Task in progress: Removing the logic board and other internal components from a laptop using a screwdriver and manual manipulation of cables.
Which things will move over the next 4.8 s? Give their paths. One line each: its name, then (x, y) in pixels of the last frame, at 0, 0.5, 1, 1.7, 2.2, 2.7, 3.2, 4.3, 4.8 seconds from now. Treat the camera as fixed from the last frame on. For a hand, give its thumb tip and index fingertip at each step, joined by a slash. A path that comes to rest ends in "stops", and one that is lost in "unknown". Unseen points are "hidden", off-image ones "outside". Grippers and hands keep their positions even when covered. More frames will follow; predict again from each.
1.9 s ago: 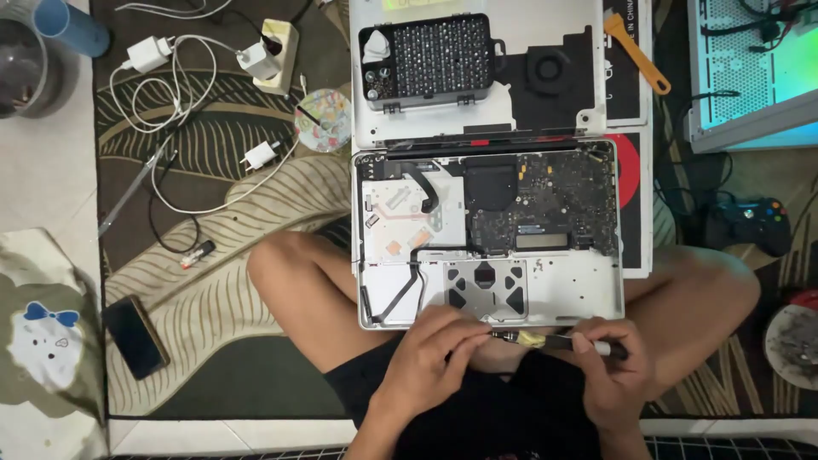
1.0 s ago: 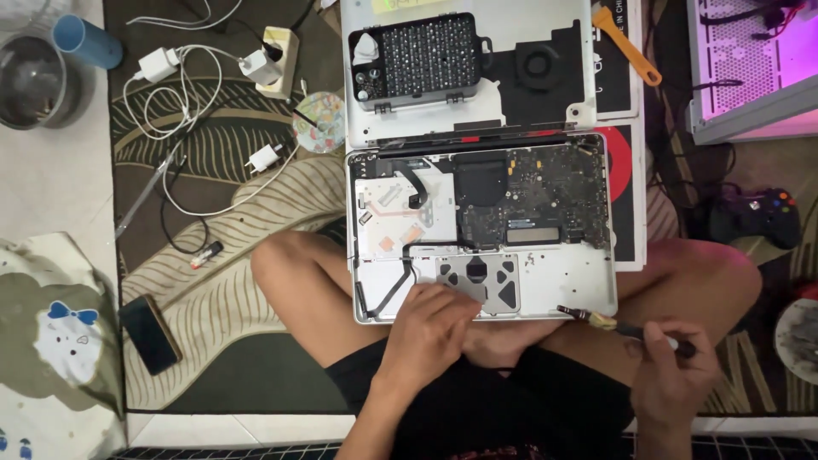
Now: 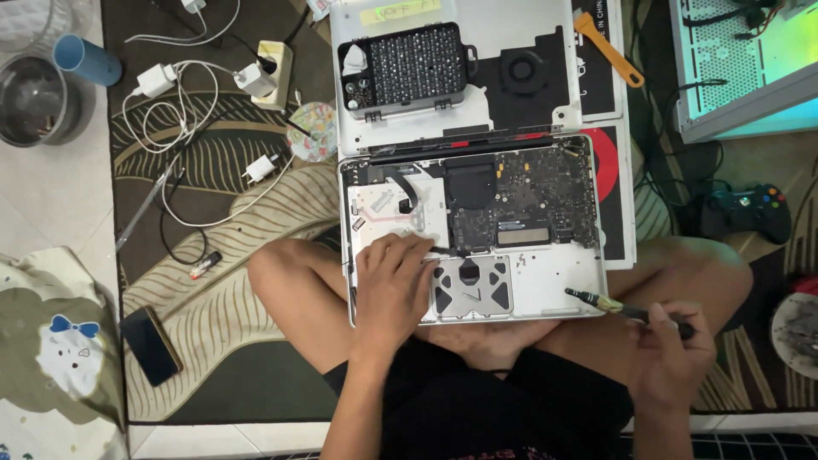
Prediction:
screwdriver with yellow tape: (630, 312) (628, 312) (635, 271) (629, 228) (632, 236) (633, 231) (638, 236) (688, 306) (661, 275)
black screwdriver bit case with clear lid: (403, 69) (403, 69) (403, 69) (403, 69) (409, 65) (413, 64) (414, 72) stops
black laptop ribbon cable: (428, 248) (405, 286) (409, 277) stops
left hand: (434, 265)/(432, 240) (400, 301)/(400, 294) (357, 264)/(357, 252) (366, 137)/(357, 113) (407, 114)/(373, 30) (415, 119)/(375, 29) (413, 127)/(380, 38) (417, 125)/(390, 43) (416, 128)/(389, 47)
right hand: (662, 312)/(664, 312) (662, 312)/(665, 314) (671, 273)/(680, 277) (649, 225)/(668, 219) (664, 233)/(673, 234) (662, 230)/(673, 226) (665, 233)/(677, 230) (719, 309)/(710, 293) (690, 277)/(704, 274)

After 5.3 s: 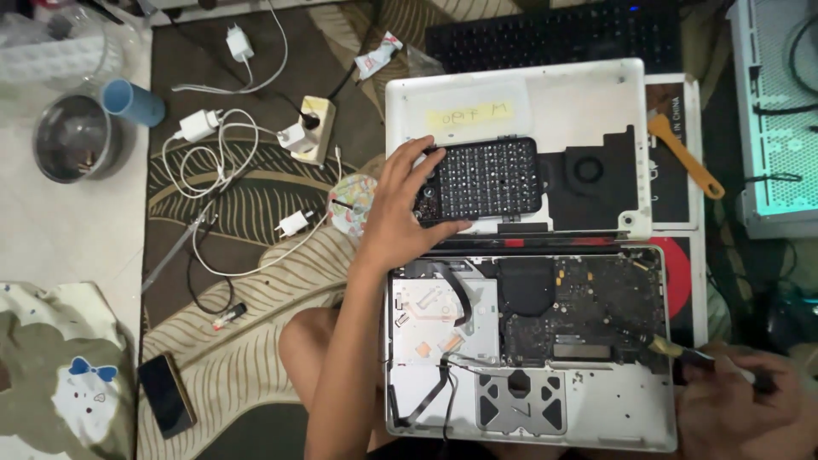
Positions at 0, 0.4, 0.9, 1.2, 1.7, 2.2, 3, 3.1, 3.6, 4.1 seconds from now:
screwdriver with yellow tape: (693, 356) (687, 342) (687, 344) (686, 345) (680, 342) (678, 343) (726, 424) (736, 442) outside (705, 445)
small metal screwdriver bit: hidden hidden hidden hidden hidden (492, 186) (634, 411) (651, 431) outside outside
left hand: (465, 228)/(444, 153) (487, 212)/(482, 202) (494, 209)/(491, 202) (496, 208)/(494, 206) (497, 204)/(492, 205) (492, 199)/(488, 193) (609, 397)/(618, 394) (621, 418)/(633, 414) outside outside
right hand: (730, 365)/(745, 363) (723, 348)/(740, 352) (723, 350)/(739, 353) (721, 351)/(737, 353) (713, 350)/(730, 351) (714, 351)/(731, 352) (776, 457)/(805, 448) outside outside outside

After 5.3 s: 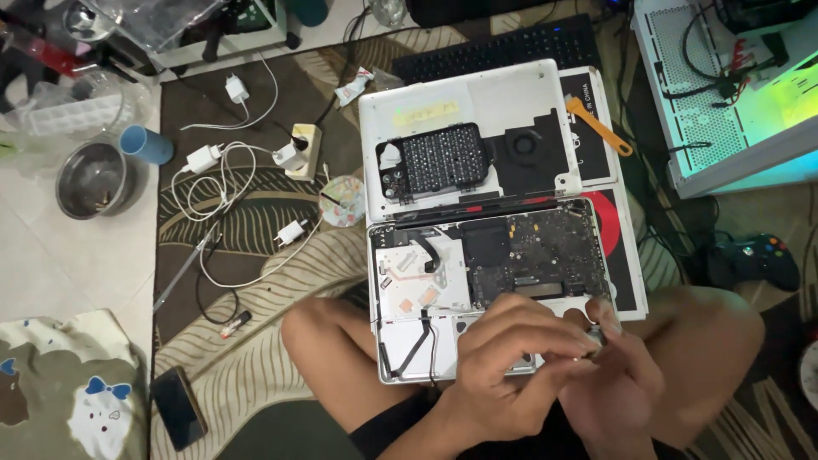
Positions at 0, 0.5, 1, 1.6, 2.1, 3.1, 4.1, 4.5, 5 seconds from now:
screwdriver with yellow tape: (603, 335) (597, 319) (611, 309) (608, 234) (601, 227) (635, 270) (639, 277) stops
small metal screwdriver bit: (585, 356) (549, 317) (568, 302) (535, 225) (515, 226) (525, 257) (439, 179) (437, 179) (439, 186)
left hand: (586, 361)/(581, 351) (558, 314)/(550, 301) (580, 296)/(572, 281) (520, 252)/(510, 234) (520, 246)/(510, 228) (530, 262)/(526, 248) (432, 182)/(437, 183) (432, 181)/(434, 182) (434, 189)/(435, 179)
right hand: (609, 331)/(593, 315) (626, 312)/(615, 312) (639, 305)/(631, 310) (631, 234)/(648, 223) (626, 222)/(637, 207) (648, 268)/(649, 270) (668, 274)/(676, 269) stops

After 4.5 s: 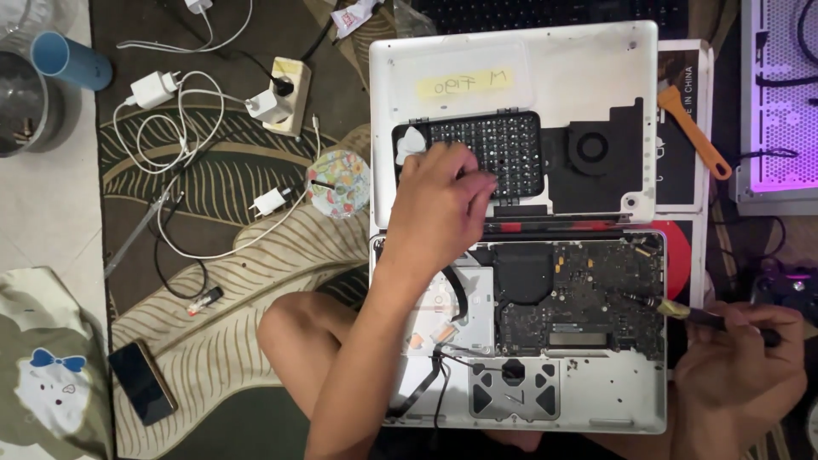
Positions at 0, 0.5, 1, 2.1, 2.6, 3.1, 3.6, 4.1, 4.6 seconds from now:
screwdriver with yellow tape: (700, 317) (703, 319) (704, 320) (702, 318) (692, 309) (680, 294) (687, 285) (663, 350) (654, 351)
small metal screwdriver bit: hidden hidden hidden hidden hidden hidden (559, 274) (587, 366) (585, 378)
left hand: (487, 186)/(489, 188) (489, 199)/(492, 184) (495, 192)/(494, 159) (512, 188)/(495, 148) (481, 162)/(494, 148) (481, 154)/(484, 145) (541, 271)/(548, 282) (581, 361)/(577, 362) (583, 378)/(587, 372)
right hand: (739, 316)/(752, 320) (740, 320)/(752, 320) (740, 320)/(755, 320) (740, 318)/(753, 318) (728, 308)/(744, 316) (718, 295)/(731, 301) (721, 293)/(734, 288) (710, 366)/(727, 364) (696, 370)/(712, 368)

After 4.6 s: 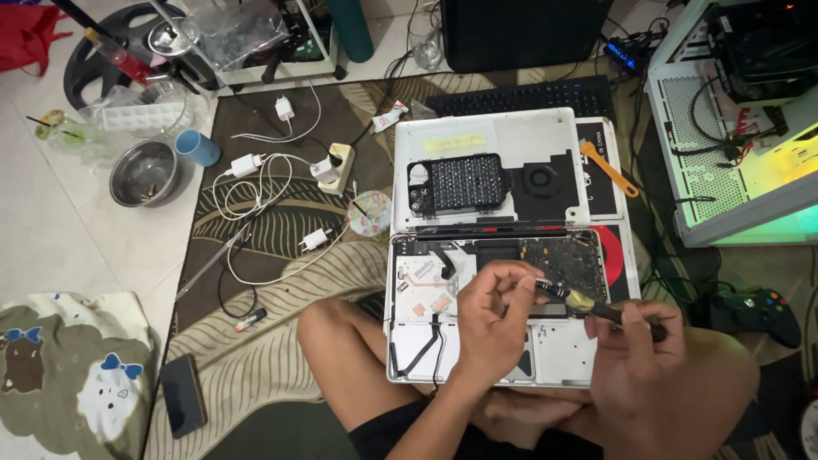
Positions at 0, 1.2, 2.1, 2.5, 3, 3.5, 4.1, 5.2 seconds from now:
screwdriver with yellow tape: (601, 309) (605, 313) (597, 313) (598, 316) (597, 314) (596, 319) (591, 321) (623, 297)
right hand: (631, 317)/(642, 315) (639, 321)/(648, 321) (629, 316)/(631, 316) (632, 313)/(628, 317) (634, 310)/(622, 317) (630, 321)/(632, 321) (627, 323)/(624, 325) (648, 302)/(691, 296)

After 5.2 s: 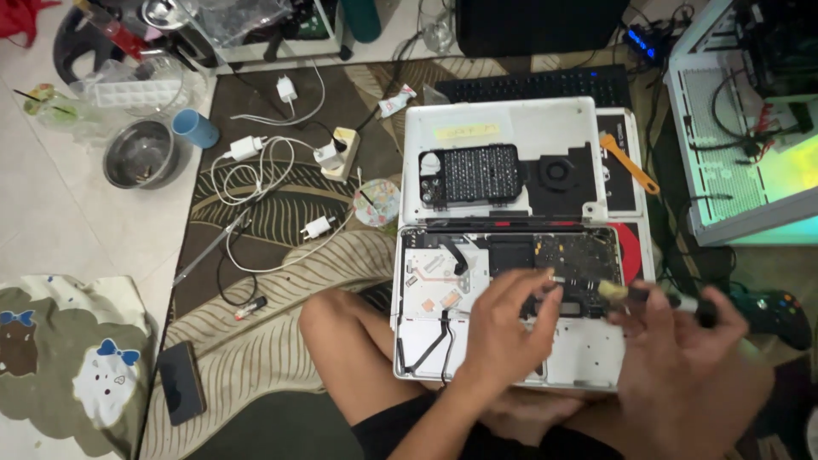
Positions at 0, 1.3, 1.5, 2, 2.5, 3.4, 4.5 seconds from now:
screwdriver with yellow tape: (636, 295) (600, 206) (596, 208) (576, 207) (581, 213) (584, 209) (649, 255)
small metal screwdriver bit: (559, 280) (550, 219) hidden hidden hidden (550, 237) (493, 167)
left hand: (552, 294)/(549, 271) (555, 249)/(555, 231) (555, 251)/(554, 233) (554, 249)/(554, 231) (553, 253)/(553, 235) (552, 256)/(552, 238) (484, 183)/(497, 173)
right hand: (663, 301)/(707, 295) (602, 213)/(628, 178) (594, 219)/(612, 193) (568, 194)/(595, 208) (581, 218)/(583, 197) (587, 215)/(582, 181) (673, 252)/(686, 253)

